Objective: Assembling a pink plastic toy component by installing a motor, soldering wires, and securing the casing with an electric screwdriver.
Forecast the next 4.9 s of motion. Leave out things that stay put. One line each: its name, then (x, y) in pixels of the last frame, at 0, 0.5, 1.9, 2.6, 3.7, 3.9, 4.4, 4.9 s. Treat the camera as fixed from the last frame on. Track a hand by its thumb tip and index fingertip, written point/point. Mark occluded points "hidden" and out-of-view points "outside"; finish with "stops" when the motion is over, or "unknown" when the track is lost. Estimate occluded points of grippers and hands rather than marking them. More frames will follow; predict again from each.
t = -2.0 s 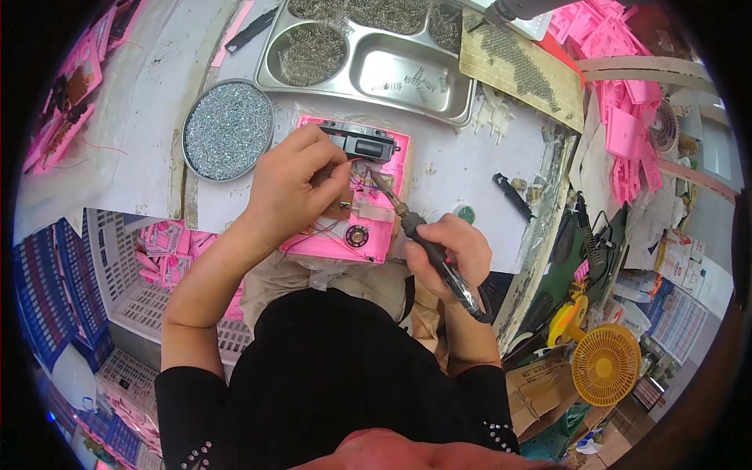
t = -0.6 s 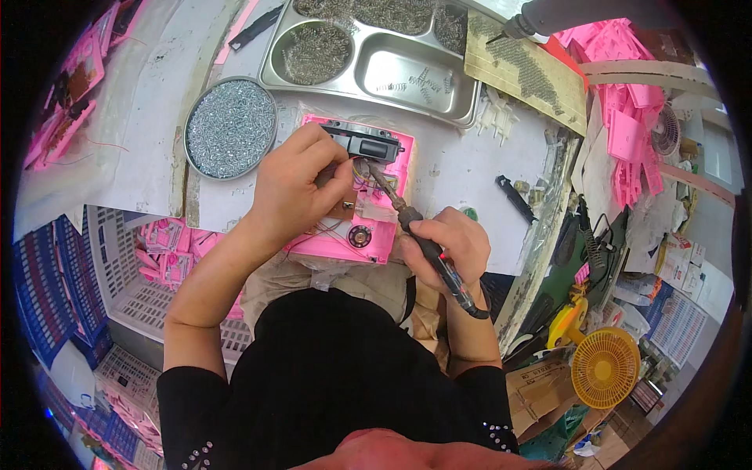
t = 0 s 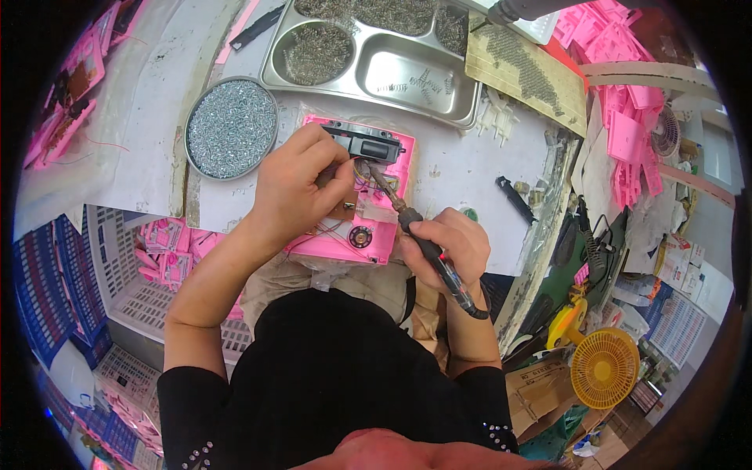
soldering iron: (428, 244) (427, 244) (457, 254) (478, 252) (440, 275) (445, 278) (456, 284) (445, 280)
thin toy wires: (355, 161) (354, 161) (354, 159) (374, 202) (359, 225) stops
left hand: (345, 164)/(341, 161) (345, 165)/(340, 162) (346, 165)/(342, 157) (364, 210)/(369, 200) (351, 226)/(354, 218) (353, 224)/(354, 218) (351, 228)/(354, 221) (350, 230)/(352, 223)
right hand: (403, 235)/(416, 223) (401, 232)/(414, 220) (428, 244)/(450, 232) (438, 245)/(466, 229) (413, 275)/(423, 264) (416, 276)/(427, 266) (424, 283)/(438, 272) (414, 280)/(428, 267)

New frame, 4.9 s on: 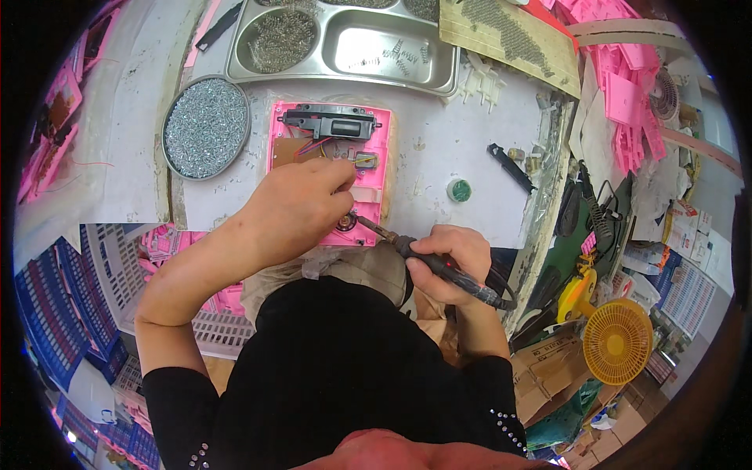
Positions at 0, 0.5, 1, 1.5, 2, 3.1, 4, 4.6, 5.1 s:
soldering iron: (430, 260) (455, 266) (626, 288) (601, 229) stops
thin toy wires: (347, 210) hidden hidden hidden (315, 213) hidden hidden hidden hidden
left hand: (335, 214)/(336, 207) (331, 218)/(332, 209) (329, 209)/(329, 204) (307, 207)/(312, 190) (292, 201)/(292, 187) (343, 179)/(356, 161) (343, 189)/(375, 160) stops
right hand: (405, 260)/(418, 246) (441, 263)/(453, 250) (615, 282)/(615, 286) (590, 257)/(583, 246) (346, 229)/(347, 213) (388, 179)/(396, 167) (398, 171)/(397, 163) (394, 179)/(394, 166) (385, 180)/(387, 165)

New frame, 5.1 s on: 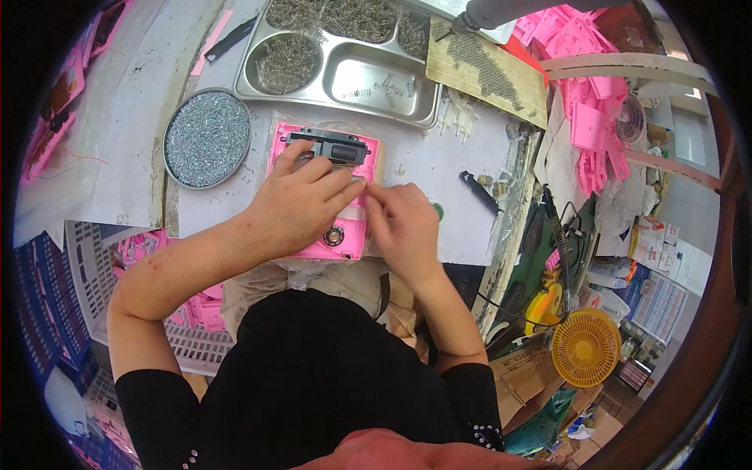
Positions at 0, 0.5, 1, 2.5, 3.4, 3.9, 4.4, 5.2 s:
pink toy back cover: hidden hidden hidden (521, 147) (465, 140) (462, 143) (432, 131) (333, 188)
left hand: (328, 209)/(359, 183) (322, 209)/(334, 185) (315, 216)/(330, 194) (334, 188)/(357, 171) (321, 211)/(334, 185) (326, 223)/(345, 188) (315, 224)/(329, 188) (300, 200)/(288, 139)
right hand: (370, 200)/(372, 188) (359, 183)/(368, 187) (525, 41)/(527, 41) (509, 203)/(528, 182) (468, 189)/(479, 178) (461, 191)/(476, 177) (442, 176)/(459, 163) (358, 226)/(375, 187)

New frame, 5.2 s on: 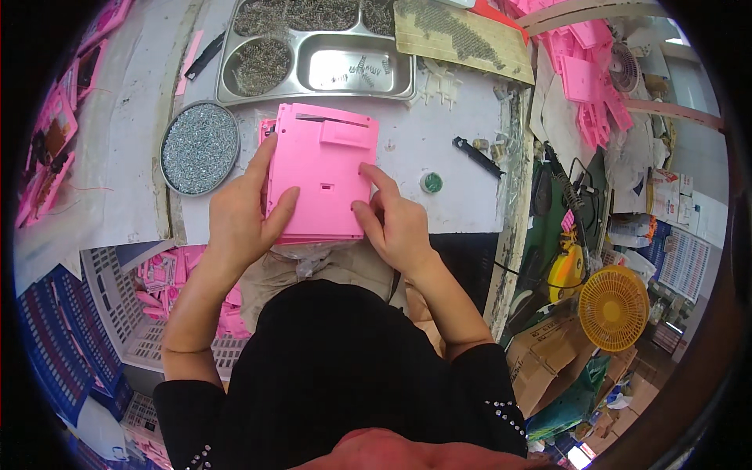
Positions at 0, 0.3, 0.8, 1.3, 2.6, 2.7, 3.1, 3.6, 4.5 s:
left hand: (294, 190)/(271, 134) (278, 201)/(254, 153) (270, 212)/(263, 178) (211, 139)/(204, 140) (246, 156)/(240, 155) (252, 151)/(246, 154) (271, 143)/(257, 141) (328, 187)/(317, 186) (354, 222)/(350, 211)
right hand: (355, 207)/(366, 166) (347, 208)/(346, 169) (347, 209)/(340, 167) outside (216, 95)/(227, 86) (226, 98)/(236, 90) (360, 154)/(352, 157) (373, 166)/(371, 164) (359, 202)/(355, 196)

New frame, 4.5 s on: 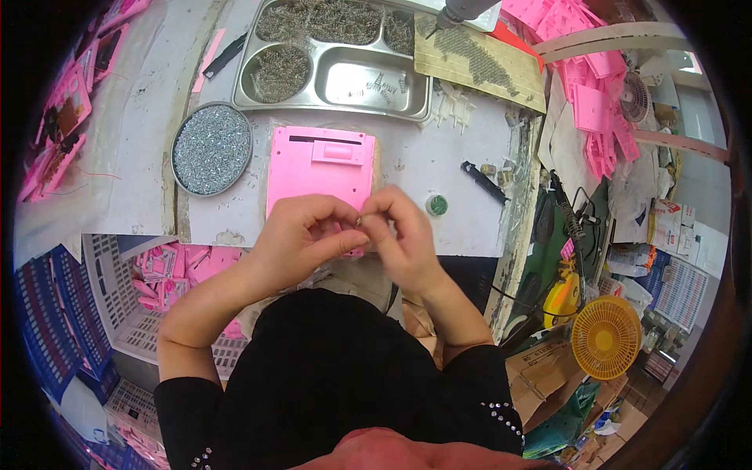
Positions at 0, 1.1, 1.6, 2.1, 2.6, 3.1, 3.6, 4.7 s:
grey electric screwdriver: (468, 9) (468, 9) (485, 68) (499, 158) (499, 268) (487, 253) (476, 292) (478, 303)
left hand: (359, 239)/(356, 228) (329, 224)/(324, 215) (338, 234)/(341, 227) (321, 235)/(311, 231) (339, 245)/(340, 238) (230, 156)/(224, 146) (202, 127)/(195, 125) (342, 229)/(352, 218)
right hand: (365, 220)/(362, 214) (369, 138)/(362, 126) (426, 157)/(419, 135) outside (410, 294)/(415, 218) (388, 263)/(406, 207) (391, 295)/(403, 254) (400, 305)/(413, 269)

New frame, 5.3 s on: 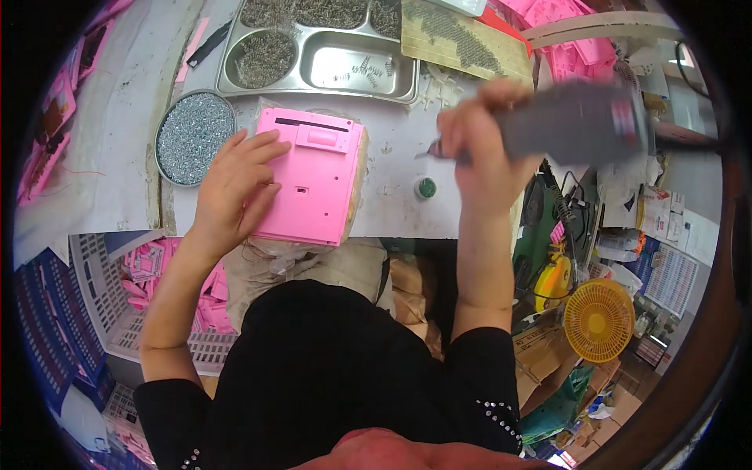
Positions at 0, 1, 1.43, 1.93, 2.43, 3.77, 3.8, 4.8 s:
grey electric screwdriver: (552, 127) (513, 0) outside outside hidden (443, 297) (439, 301) (447, 198)
left hand: (274, 188)/(269, 181) (257, 206)/(254, 208) (273, 228)/(264, 228) (297, 211)/(297, 202) (293, 210)/(291, 206) (293, 217)/(291, 209) (293, 217)/(292, 209) (294, 224)/(304, 208)
right hand: (463, 108)/(479, 83) (313, 222)/(349, 153) (320, 223)/(347, 153) (317, 222)/(343, 150) outside (355, 273)/(370, 260) (351, 274)/(366, 263) (331, 189)/(350, 180)

